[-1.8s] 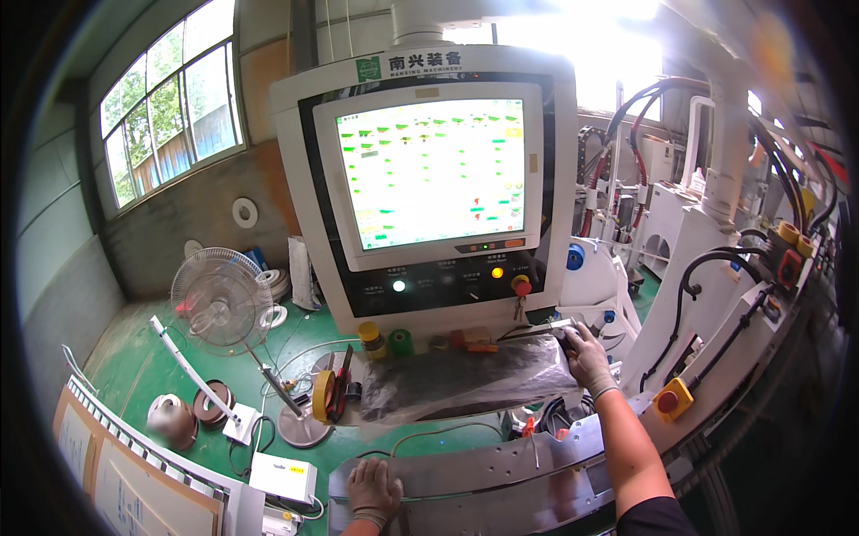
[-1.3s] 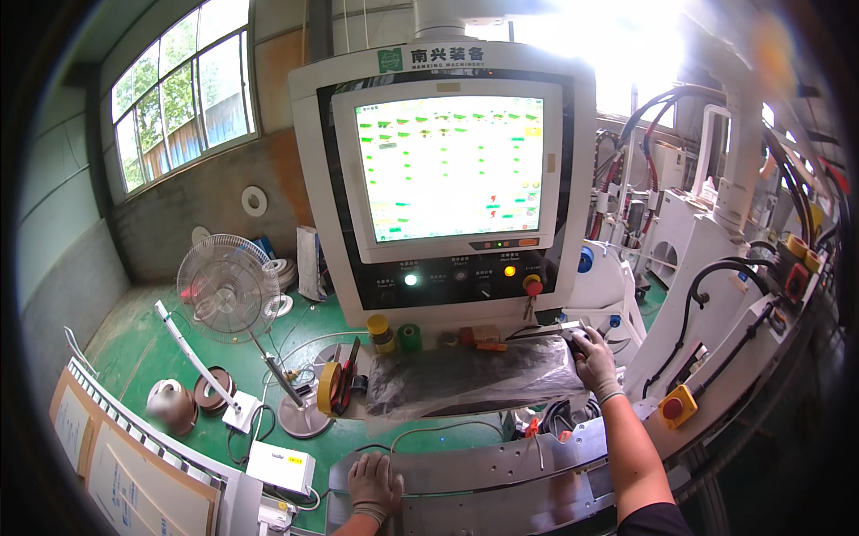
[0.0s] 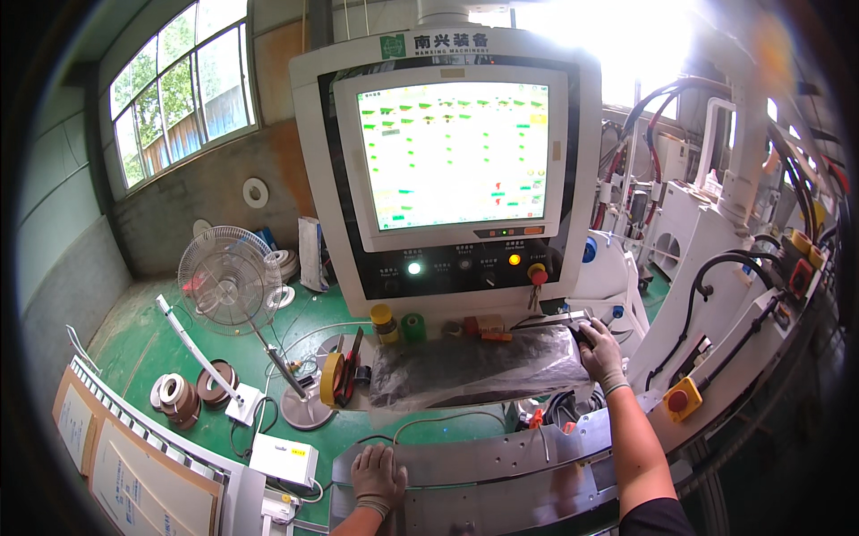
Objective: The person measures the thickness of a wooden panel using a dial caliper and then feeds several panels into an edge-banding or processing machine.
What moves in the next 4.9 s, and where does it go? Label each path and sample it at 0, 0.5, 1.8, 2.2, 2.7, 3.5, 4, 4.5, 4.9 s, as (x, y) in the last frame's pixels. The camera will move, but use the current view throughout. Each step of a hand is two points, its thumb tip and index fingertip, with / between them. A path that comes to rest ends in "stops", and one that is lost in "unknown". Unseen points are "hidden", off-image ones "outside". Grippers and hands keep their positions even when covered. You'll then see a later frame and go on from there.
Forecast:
left hand: (401, 471)/(389, 451) (398, 468)/(385, 450) (401, 475)/(387, 455) (389, 472)/(375, 453) (388, 475)/(376, 454) (406, 476)/(392, 456) (394, 474)/(383, 455) (395, 501)/(395, 495) outside
right hand: (582, 346)/(582, 325) (583, 339)/(587, 322) (588, 325)/(590, 313) (579, 329)/(583, 319) (573, 328)/(579, 324) (456, 301)/(457, 285) outside/(437, 525) (455, 535)/(453, 508) (475, 507)/(490, 479)

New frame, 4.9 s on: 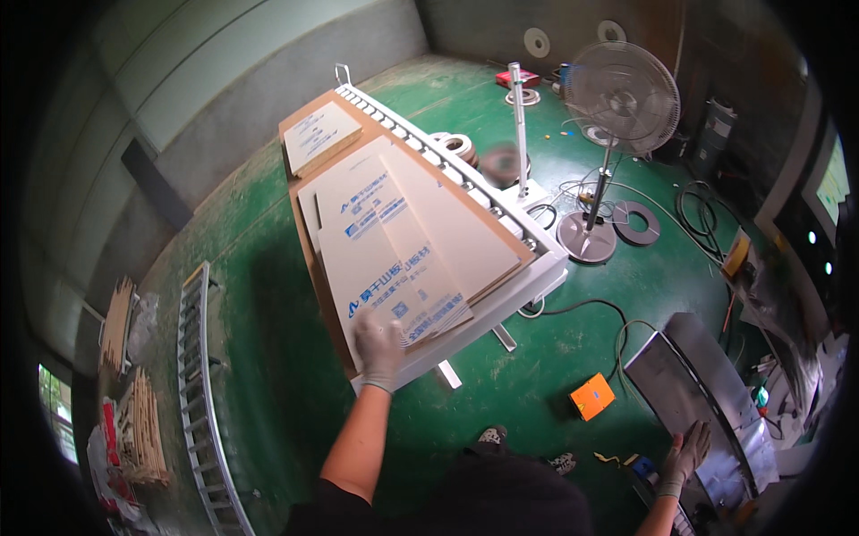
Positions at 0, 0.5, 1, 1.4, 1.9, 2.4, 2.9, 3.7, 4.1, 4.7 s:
medium panel with blue logo film: (396, 281) (391, 293) (398, 333) (537, 416) (645, 518) outside outside (664, 531) (676, 529) outside
left hand: (395, 326)/(377, 315) (360, 352)/(363, 366) (398, 396)/(411, 387) (439, 348)/(480, 348) (644, 450)/(647, 462) outside (728, 458)/(728, 464) (690, 459)/(685, 468) (699, 442)/(693, 448) (720, 415)/(718, 429)
right hand: (679, 433)/(701, 422) (525, 414)/(528, 400) (451, 403)/(449, 394) (569, 510)/(581, 487) outside outside outside outside outside outside

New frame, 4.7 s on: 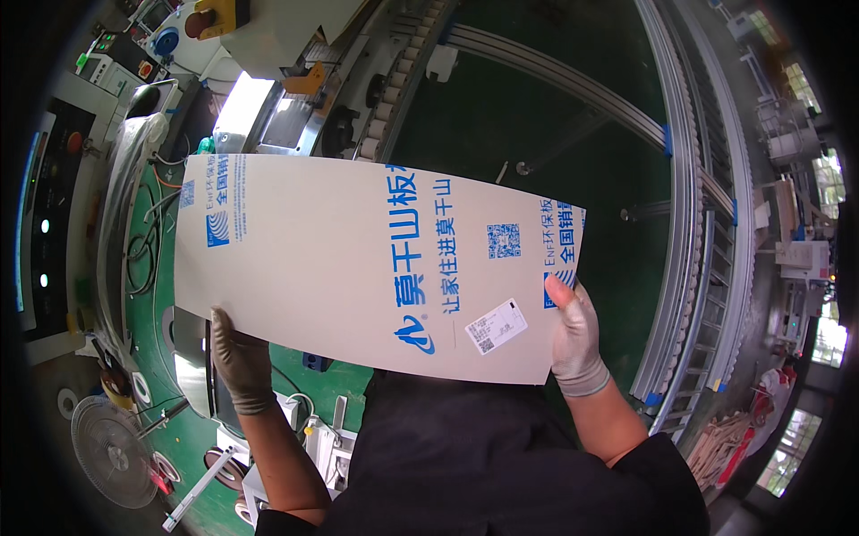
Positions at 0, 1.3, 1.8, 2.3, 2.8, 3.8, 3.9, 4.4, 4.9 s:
medium panel with blue logo film: (376, 265) (369, 211) (372, 189) (422, 115) (470, 50) hidden hidden hidden hidden
small plain panel with white label: outside outside outside outside outside outside outside outside (384, 534)
left hand: (213, 314)/(228, 289) (312, 257)/(333, 262) (313, 230)/(336, 241) (342, 144)/(357, 151) (391, 163)/(379, 160) outside/(434, 535) outside (436, 528)/(428, 524) outside/(395, 523)
right hand: (554, 282)/(535, 252) (522, 236)/(492, 230) (520, 225)/(490, 227) (543, 140)/(514, 140) (548, 95)/(536, 95) (379, 458)/(381, 450) (386, 485)/(381, 477) (389, 520)/(368, 511) (389, 480)/(383, 472)

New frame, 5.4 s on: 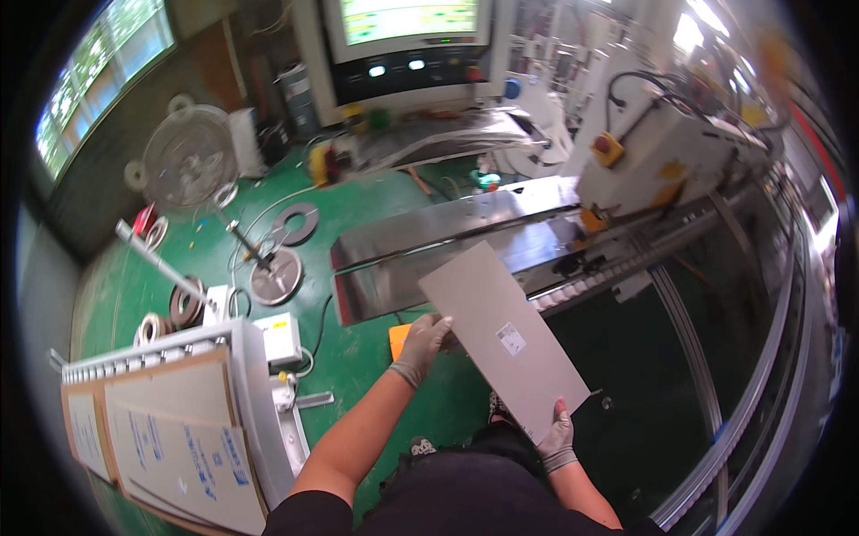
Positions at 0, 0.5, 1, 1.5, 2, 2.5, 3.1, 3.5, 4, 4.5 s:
small plain panel with white label: (503, 338) (604, 252) (645, 226) (660, 249) hidden hidden hidden hidden hidden hidden
long panel with blue logo film: (181, 462) (181, 462) (181, 462) (181, 462) (181, 462) (197, 472) (196, 472) (207, 480) (234, 464) (326, 422)
left hand: (446, 318)/(451, 316) (504, 284)/(507, 301) (569, 264)/(571, 278) (607, 275)/(602, 270) (438, 351)/(421, 344) (277, 533)/(286, 534) (294, 527)/(288, 524) (317, 526)/(311, 523) (298, 490)/(303, 472) (348, 472)/(355, 452)
right hand: (562, 396)/(543, 388) (577, 366)/(558, 361) (636, 336)/(620, 328) (677, 321)/(668, 311) (547, 307)/(545, 295) (524, 286)/(528, 285) (275, 418)/(262, 401) (284, 426)/(281, 414) (376, 404)/(365, 401) (596, 342)/(573, 343)

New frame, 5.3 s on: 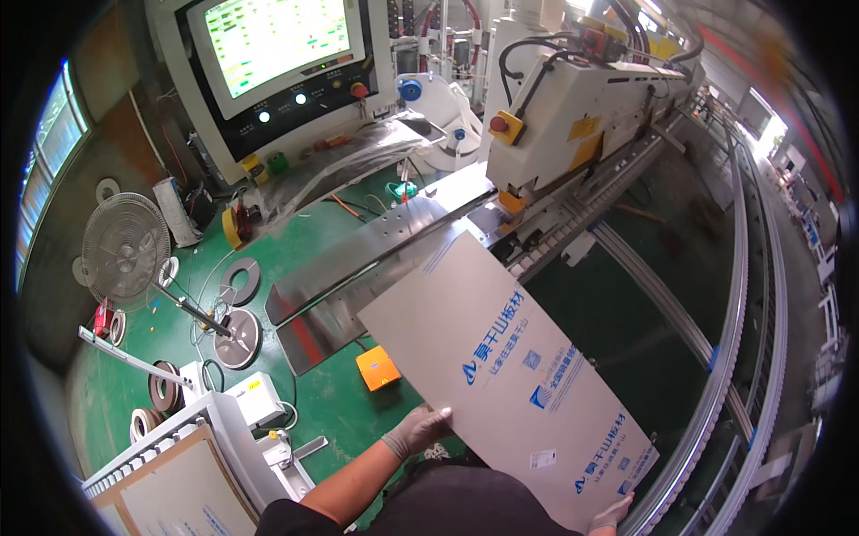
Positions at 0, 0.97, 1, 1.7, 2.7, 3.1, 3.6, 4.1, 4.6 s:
long panel with blue logo film: (510, 368) (519, 288) (522, 284) (587, 240) hidden hidden hidden hidden hidden
large wide panel with blue logo film: (181, 498) (181, 498) (181, 498) (181, 498) (181, 498) (213, 533) outside outside (399, 524)
left hand: (452, 409)/(466, 398) (419, 306)/(431, 328) (422, 304)/(435, 325) (504, 249)/(511, 266) (296, 526)/outside outside outside outside outside
right hand: (636, 489)/(625, 478) (649, 463)/(632, 457) (652, 460)/(634, 455) (692, 391)/(677, 391) (507, 365)/(502, 363) (465, 469)/(460, 463) (387, 489)/(392, 489) (384, 517)/(381, 515) (585, 422)/(565, 425)

